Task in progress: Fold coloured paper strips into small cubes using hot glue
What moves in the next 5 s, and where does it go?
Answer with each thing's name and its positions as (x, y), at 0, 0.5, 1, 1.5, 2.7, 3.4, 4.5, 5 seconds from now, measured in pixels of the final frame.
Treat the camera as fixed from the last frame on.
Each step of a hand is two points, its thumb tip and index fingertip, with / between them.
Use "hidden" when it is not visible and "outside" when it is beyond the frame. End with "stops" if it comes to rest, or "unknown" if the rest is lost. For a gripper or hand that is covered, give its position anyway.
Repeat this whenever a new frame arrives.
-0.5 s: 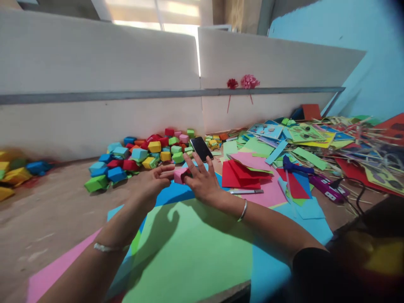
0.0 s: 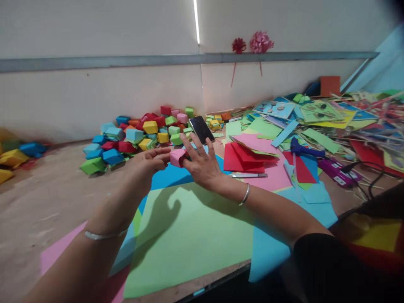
pink paper cube: (178, 157) (176, 158) (183, 158) (184, 185) (193, 188) (199, 190) (196, 185) (196, 183)
light blue folded paper cube piece: hidden hidden hidden (201, 181) (202, 182) (205, 184) (202, 190) (201, 188)
left hand: (167, 165)/(171, 151) (170, 162)/(171, 153) (183, 159)/(179, 152) (184, 187)/(182, 174) (191, 190)/(189, 177) (203, 201)/(201, 178) (205, 196)/(198, 180) (201, 193)/(194, 177)
right hand: (185, 161)/(183, 164) (186, 162)/(182, 164) (195, 164)/(186, 162) (200, 194)/(198, 166) (200, 189)/(202, 183) (201, 195)/(200, 184) (208, 187)/(199, 180) (206, 188)/(203, 183)

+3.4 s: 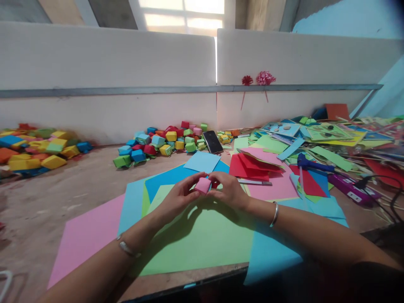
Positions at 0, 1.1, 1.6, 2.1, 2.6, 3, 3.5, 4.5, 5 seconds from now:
pink paper cube: (203, 185) (201, 180) (201, 179) (205, 184) (206, 183) (208, 185) (206, 183) (201, 183) (171, 152)
left hand: (205, 192)/(206, 174) (208, 188)/(203, 177) (204, 187)/(200, 173) (203, 190)/(204, 179) (202, 191)/(205, 175) (202, 194)/(208, 176) (200, 182)/(199, 173) (197, 188)/(203, 177) (171, 158)/(168, 148)
right hand: (205, 193)/(204, 182) (211, 185)/(204, 176) (210, 186)/(207, 180) (210, 187)/(211, 188) (210, 190)/(204, 177) (213, 191)/(204, 182) (213, 188)/(206, 179) (218, 190)/(204, 184) (221, 191)/(207, 187)

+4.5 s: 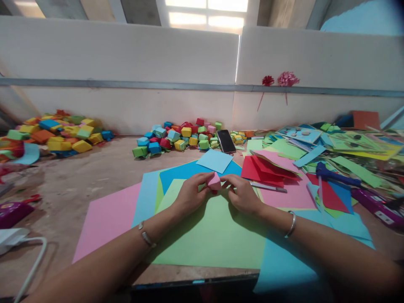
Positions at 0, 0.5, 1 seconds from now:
pink paper cube: (215, 181) (187, 147) hidden
left hand: (210, 186)/(216, 176) (186, 153)/(184, 143) unknown
right hand: (231, 191)/(217, 183) (233, 191)/(220, 186) (231, 192)/(219, 192)

